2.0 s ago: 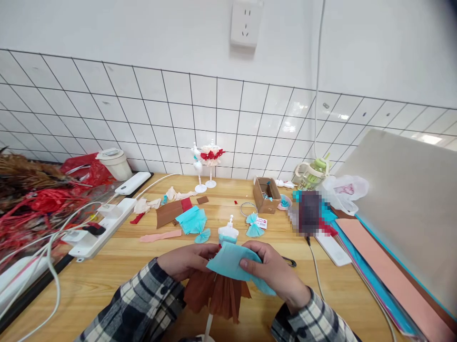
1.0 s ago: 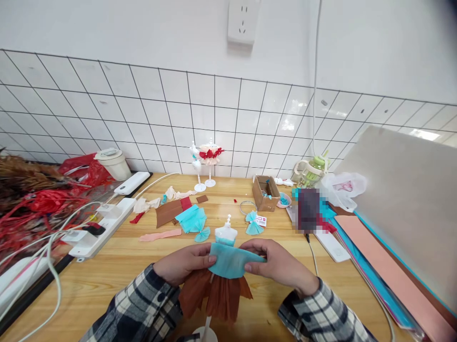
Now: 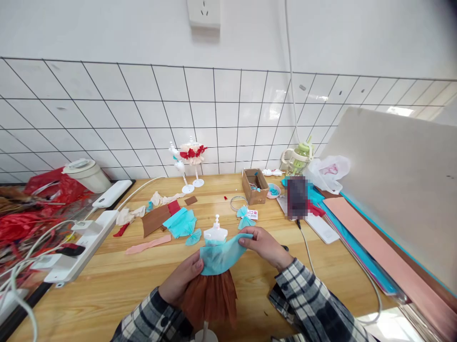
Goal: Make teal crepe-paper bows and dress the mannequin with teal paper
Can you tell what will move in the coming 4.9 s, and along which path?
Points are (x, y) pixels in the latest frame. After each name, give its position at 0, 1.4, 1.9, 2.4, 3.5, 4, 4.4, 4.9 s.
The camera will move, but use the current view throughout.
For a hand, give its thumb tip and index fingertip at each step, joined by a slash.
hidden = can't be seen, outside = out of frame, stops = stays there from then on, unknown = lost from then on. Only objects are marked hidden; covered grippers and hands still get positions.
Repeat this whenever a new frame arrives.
white mini mannequin with brown paper skirt: (212, 282) (200, 288) (201, 289) (201, 293) (203, 293) (205, 301) (212, 296) (214, 302)
wide teal crepe-paper strip: (222, 255) (211, 269) (215, 270) (214, 274) (214, 273) (214, 283) (217, 278) (217, 284)
left hand: (204, 260)/(220, 250) (185, 271)/(209, 275) (186, 266)/(214, 275) (190, 265)/(214, 268) (191, 267)/(216, 270) (195, 265)/(223, 276) (199, 258)/(227, 275) (210, 260)/(225, 288)
right hand: (238, 241)/(238, 241) (225, 239)/(231, 254) (235, 257)/(228, 244) (240, 271)/(235, 266) (221, 268)/(225, 267) (220, 270)/(221, 263) (225, 266)/(221, 257) (221, 276)/(206, 268)

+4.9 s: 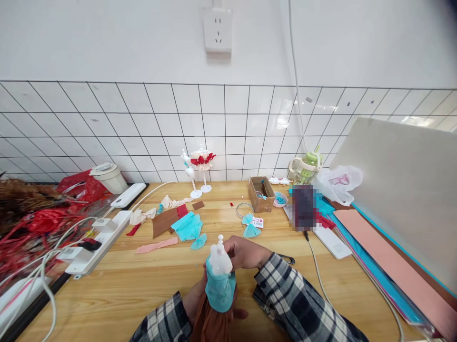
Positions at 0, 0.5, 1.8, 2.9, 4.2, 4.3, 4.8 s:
white mini mannequin with brown paper skirt: (216, 305) (221, 290) (200, 285) (203, 304) (222, 257) (224, 254) (221, 262)
wide teal crepe-paper strip: (220, 288) (225, 269) (206, 284) (209, 293) (230, 244) (235, 242) (234, 261)
right hand: (224, 279)/(210, 271) (229, 267)/(222, 260) (216, 276)/(217, 276) (213, 278)/(212, 275) (236, 237)/(241, 227) (241, 232)/(247, 228) (240, 257)/(248, 259)

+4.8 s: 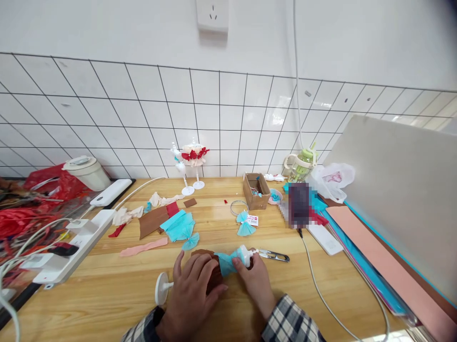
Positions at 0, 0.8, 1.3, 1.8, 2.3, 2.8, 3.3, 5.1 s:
white mini mannequin with brown paper skirt: (214, 265) (217, 257) (217, 272) (221, 262) (221, 260) (215, 252) (199, 259) (198, 279)
wide teal crepe-paper strip: (228, 262) (227, 265) (224, 292) (224, 274) (225, 269) (227, 258) (213, 266) (202, 295)
left hand: (219, 285)/(219, 265) (209, 266)/(216, 268) (204, 287)/(221, 283) (209, 271)/(209, 270) (207, 275)/(206, 270) (228, 272)/(233, 265) (215, 270)/(214, 260) (191, 301)/(203, 294)
right hand: (234, 258)/(243, 259) (234, 282)/(246, 267) (241, 305)/(233, 308) (238, 296)/(231, 300) (235, 285)/(236, 284) (237, 264)/(233, 262) (223, 281)/(224, 264) unknown

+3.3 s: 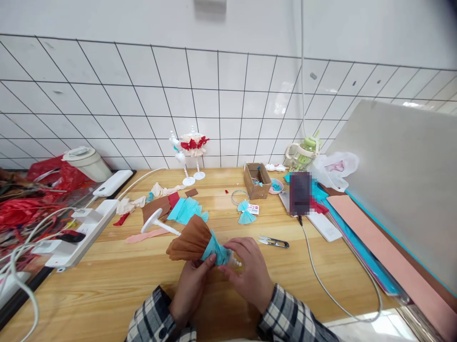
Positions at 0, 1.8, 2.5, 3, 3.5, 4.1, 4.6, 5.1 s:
white mini mannequin with brown paper skirt: (201, 244) (201, 262) (209, 258) (205, 249) (194, 239) (196, 240) (204, 238) (218, 250)
wide teal crepe-paper strip: (215, 251) (205, 276) (213, 274) (210, 265) (205, 252) (205, 250) (208, 248) (214, 268)
left hand: (216, 254)/(215, 245) (194, 281)/(206, 275) (209, 276)/(218, 262) (210, 265)/(214, 253) (204, 253)/(202, 251) (211, 253)/(209, 248) (213, 261)/(213, 247) (211, 284)/(221, 262)

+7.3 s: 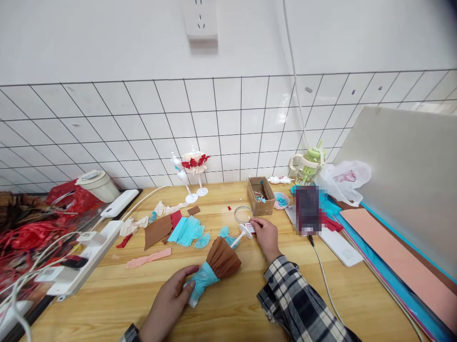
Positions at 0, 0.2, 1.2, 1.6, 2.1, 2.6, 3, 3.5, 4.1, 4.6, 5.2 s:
small white strip of tape: hidden hidden hidden hidden hidden (205, 286) (206, 296) (211, 305) (213, 297) stops
left hand: (196, 280)/(199, 268) (189, 282)/(192, 272) (192, 307)/(195, 297) (197, 303)/(203, 307) (211, 290)/(217, 290) (208, 296)/(216, 294) (207, 303)/(214, 306) (211, 307)/(213, 315) (215, 306)/(222, 298) (214, 307)/(220, 307) (214, 308)/(220, 312)
right hand: (254, 221)/(250, 221) (255, 220)/(251, 220) (236, 256)/(233, 258) (231, 275)/(226, 245) (227, 304)/(209, 279) (225, 315)/(207, 282) (222, 318)/(220, 269) (226, 307)/(222, 287) (226, 311)/(219, 274) (224, 316)/(215, 280) (224, 322)/(210, 288)

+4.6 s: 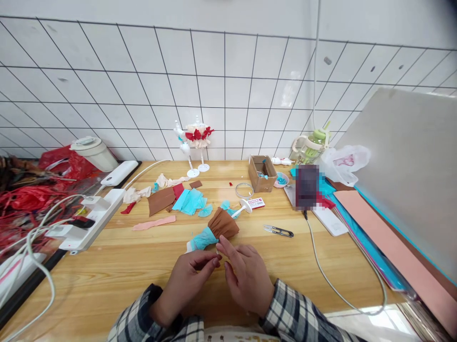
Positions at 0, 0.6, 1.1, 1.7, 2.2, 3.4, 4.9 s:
small white strip of tape: (218, 253) (217, 254) (217, 257) (218, 252) (220, 263) (224, 266) hidden
left hand: (219, 259)/(224, 260) (219, 260)/(223, 263) (219, 261)/(223, 264) (218, 264)/(221, 268) (219, 271)/(223, 276) (222, 274)/(225, 283) (192, 269)/(198, 262)
right hand: (227, 266)/(221, 238) (228, 270)/(217, 244) (226, 273)/(214, 249) (226, 268)/(222, 264) (225, 268)/(222, 268) (243, 249)/(235, 253) (267, 170)/(272, 154)

